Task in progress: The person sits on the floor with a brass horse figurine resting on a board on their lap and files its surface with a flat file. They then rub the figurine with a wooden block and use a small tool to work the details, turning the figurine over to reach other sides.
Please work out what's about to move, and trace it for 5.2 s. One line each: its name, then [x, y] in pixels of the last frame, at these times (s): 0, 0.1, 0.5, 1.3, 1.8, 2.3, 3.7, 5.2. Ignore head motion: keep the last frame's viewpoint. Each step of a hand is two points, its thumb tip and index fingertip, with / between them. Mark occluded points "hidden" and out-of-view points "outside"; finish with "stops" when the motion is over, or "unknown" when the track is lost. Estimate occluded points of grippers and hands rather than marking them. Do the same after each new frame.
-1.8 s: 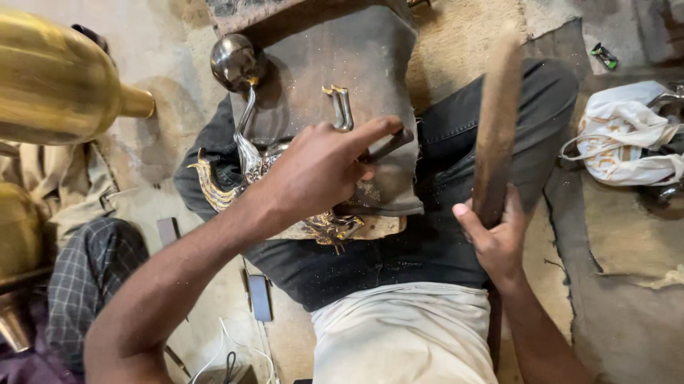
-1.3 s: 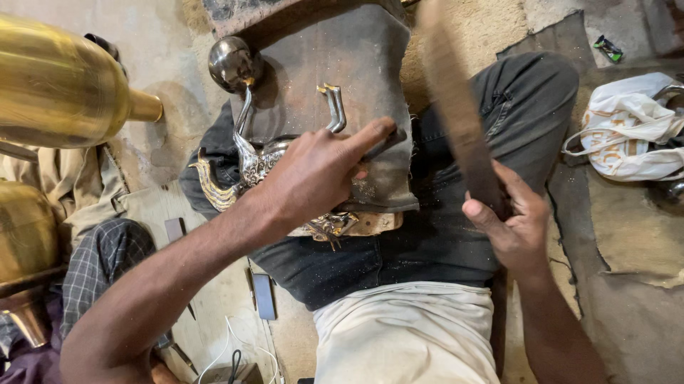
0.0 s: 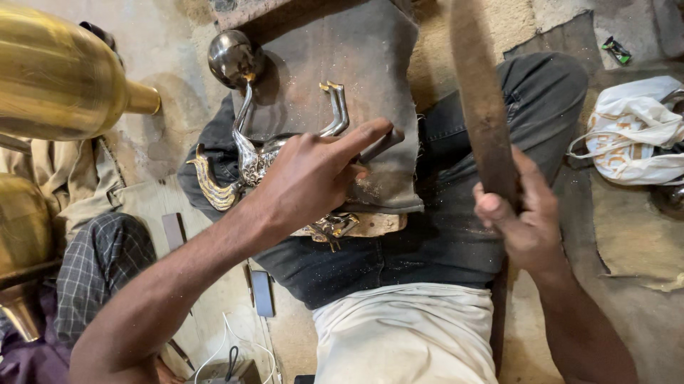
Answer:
flat wooden mallet stick: [483, 107] [433, 140] [483, 103] [467, 100] [414, 108] [411, 126] [401, 129] [391, 107]
small dark metal chisel: [379, 147] [374, 150] [373, 148] [362, 151] [362, 157] [358, 158] [352, 161] [343, 170]
left hand: [353, 166]/[390, 120] [358, 170]/[385, 116] [353, 172]/[382, 119] [344, 176]/[369, 125] [348, 181]/[366, 132] [346, 181]/[359, 131] [342, 185]/[352, 144] [328, 186]/[345, 146]
right hand: [490, 188]/[503, 136] [468, 215]/[475, 165] [488, 193]/[505, 128] [493, 188]/[514, 123] [466, 196]/[476, 130] [470, 201]/[474, 138] [475, 204]/[475, 140] [473, 206]/[494, 131]

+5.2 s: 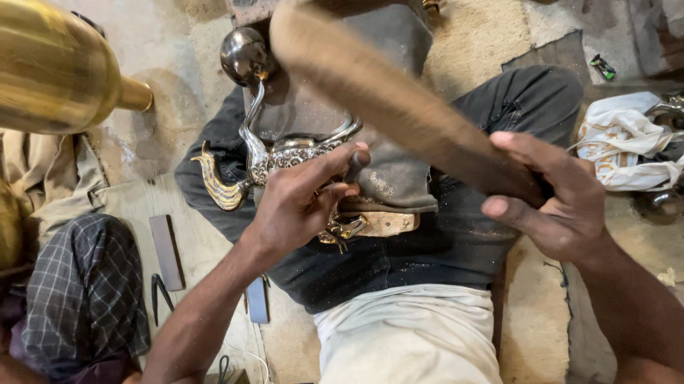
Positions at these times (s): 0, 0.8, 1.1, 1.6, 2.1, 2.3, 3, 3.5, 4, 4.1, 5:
flat wooden mallet stick: [406, 109] [442, 93] [414, 98] [378, 103] [367, 115] [369, 139] [364, 164] [366, 166] [348, 153] [352, 153] [319, 112]
small dark metal chisel: [354, 171] [355, 174] [352, 174] [348, 176] [341, 179] [341, 181] [338, 191] [337, 195] [334, 191] stops
left hand: [337, 186]/[359, 147] [324, 193]/[355, 155] [323, 192]/[352, 154] [328, 195]/[349, 153] [328, 197]/[340, 160] [326, 195]/[336, 157] [322, 199]/[339, 172] [344, 204]/[339, 179] [328, 200]/[341, 175] [329, 200]/[335, 166] [334, 207]/[328, 166]
right hand: [484, 207]/[508, 135] [493, 197]/[512, 124] [480, 192]/[486, 126] [467, 205]/[468, 138] [460, 199]/[457, 130] [460, 202]/[450, 142] [456, 213]/[436, 153] [461, 209]/[436, 154] [450, 200]/[421, 149] [452, 192]/[429, 135] [444, 184]/[423, 109]

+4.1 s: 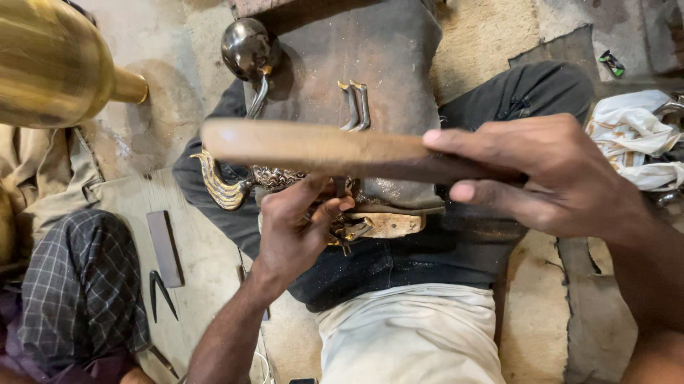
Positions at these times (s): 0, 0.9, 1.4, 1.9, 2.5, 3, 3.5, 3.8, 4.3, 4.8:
flat wooden mallet stick: [358, 153] [324, 110] [323, 134] [348, 142] [446, 92] [557, 84] [517, 112] [465, 137] [481, 129] [518, 93]
small dark metal chisel: [339, 189] [333, 189] [328, 190] [326, 191] [375, 156] [387, 159] [386, 160] [371, 169] [374, 166] [368, 169]
left hand: [332, 199]/[338, 165] [336, 206]/[330, 164] [336, 208]/[326, 169] [334, 209]/[326, 171] [368, 179]/[387, 137] [367, 181]/[395, 135] [365, 186]/[393, 141] [357, 181]/[389, 137] [348, 186]/[386, 139] [342, 189]/[374, 145]
right hand: [460, 194]/[438, 135] [453, 186]/[433, 109] [449, 187]/[413, 116] [469, 199]/[447, 135] [453, 177]/[471, 133] [484, 137]/[503, 115] [494, 128]/[509, 113] [502, 127]/[500, 109] [520, 111]/[514, 95] [521, 92]/[529, 69]

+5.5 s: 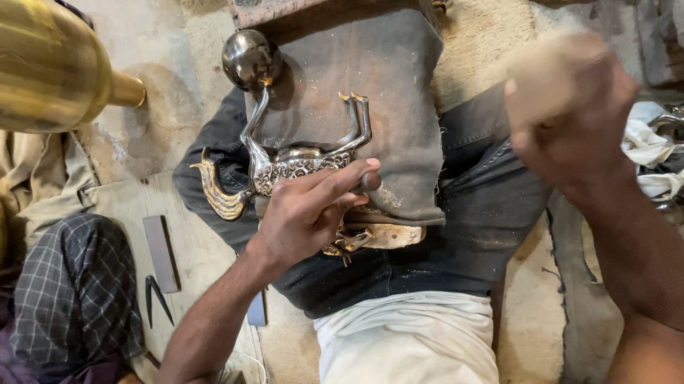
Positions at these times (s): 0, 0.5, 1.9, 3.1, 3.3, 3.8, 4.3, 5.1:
flat wooden mallet stick: [545, 85] [473, 125] [585, 27] [484, 100] [458, 111] [447, 119] [535, 2] [497, 113]
small dark metal chisel: [364, 185] [355, 191] [361, 190] [360, 196] [357, 199] [351, 203] [354, 194] [246, 147]
left hand: [338, 196]/[370, 159] [330, 198]/[364, 159] [340, 202]/[363, 166] [344, 209]/[358, 174] [343, 210]/[356, 175] [348, 209]/[348, 171] [352, 210]/[348, 170] [268, 166]/[256, 132]
right hand: [514, 85]/[525, 74] [514, 81]/[520, 70] [488, 77]/[510, 54] [481, 74]/[493, 51] [499, 82]/[494, 71] [476, 87]/[473, 73] [468, 75]/[476, 58] [489, 156]/[517, 116]

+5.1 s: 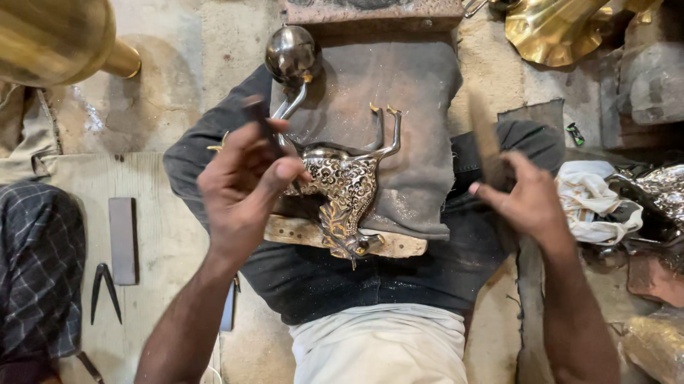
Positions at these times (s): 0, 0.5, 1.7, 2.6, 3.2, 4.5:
engraved metal horse figurine with ball: [326, 175] [289, 169] [334, 186] [387, 163] stops
flat wooden mallet stick: [487, 149] [472, 225] [468, 241] stops
small dark metal chisel: [269, 139] [391, 104] hidden [353, 64] [308, 211] [264, 159]
left hand: [290, 161]/[280, 126] [402, 135]/[372, 131] [289, 224]/[282, 238] [359, 89]/[348, 90] [307, 226]/[292, 213] [269, 180]/[261, 156]
right hand: [473, 187]/[500, 155] [450, 173]/[456, 164] [388, 72]/[379, 78] [500, 148]/[510, 136] [378, 309]/[366, 277] [527, 213]/[530, 203]

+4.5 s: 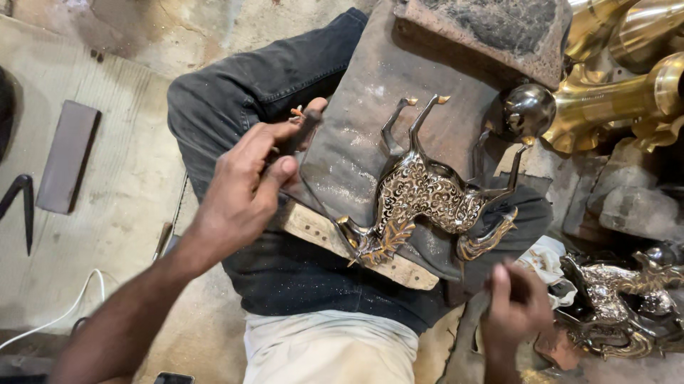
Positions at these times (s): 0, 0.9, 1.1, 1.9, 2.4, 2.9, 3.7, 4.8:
flat wooden mallet stick: [456, 288] [585, 101] [489, 52] [474, 5] [446, 48] [450, 89] [480, 65] [485, 79]
small dark metal chisel: [297, 137] [372, 135] [371, 136] [373, 139] [375, 147] [376, 150] [381, 156] [396, 162]
left hand: [295, 161]/[294, 132] [386, 172]/[380, 143] [387, 172]/[381, 144] [379, 174]/[380, 145] [382, 181]/[379, 151] [384, 179]/[376, 155] [378, 178]/[382, 152] [388, 191]/[396, 151]
right hand: [496, 267]/[501, 260] [559, 174]/[593, 132] [555, 112]/[571, 89] [561, 78]/[575, 19] [552, 84]/[564, 29] [564, 89]/[570, 27] [579, 91]/[588, 46] [576, 118]/[586, 70]

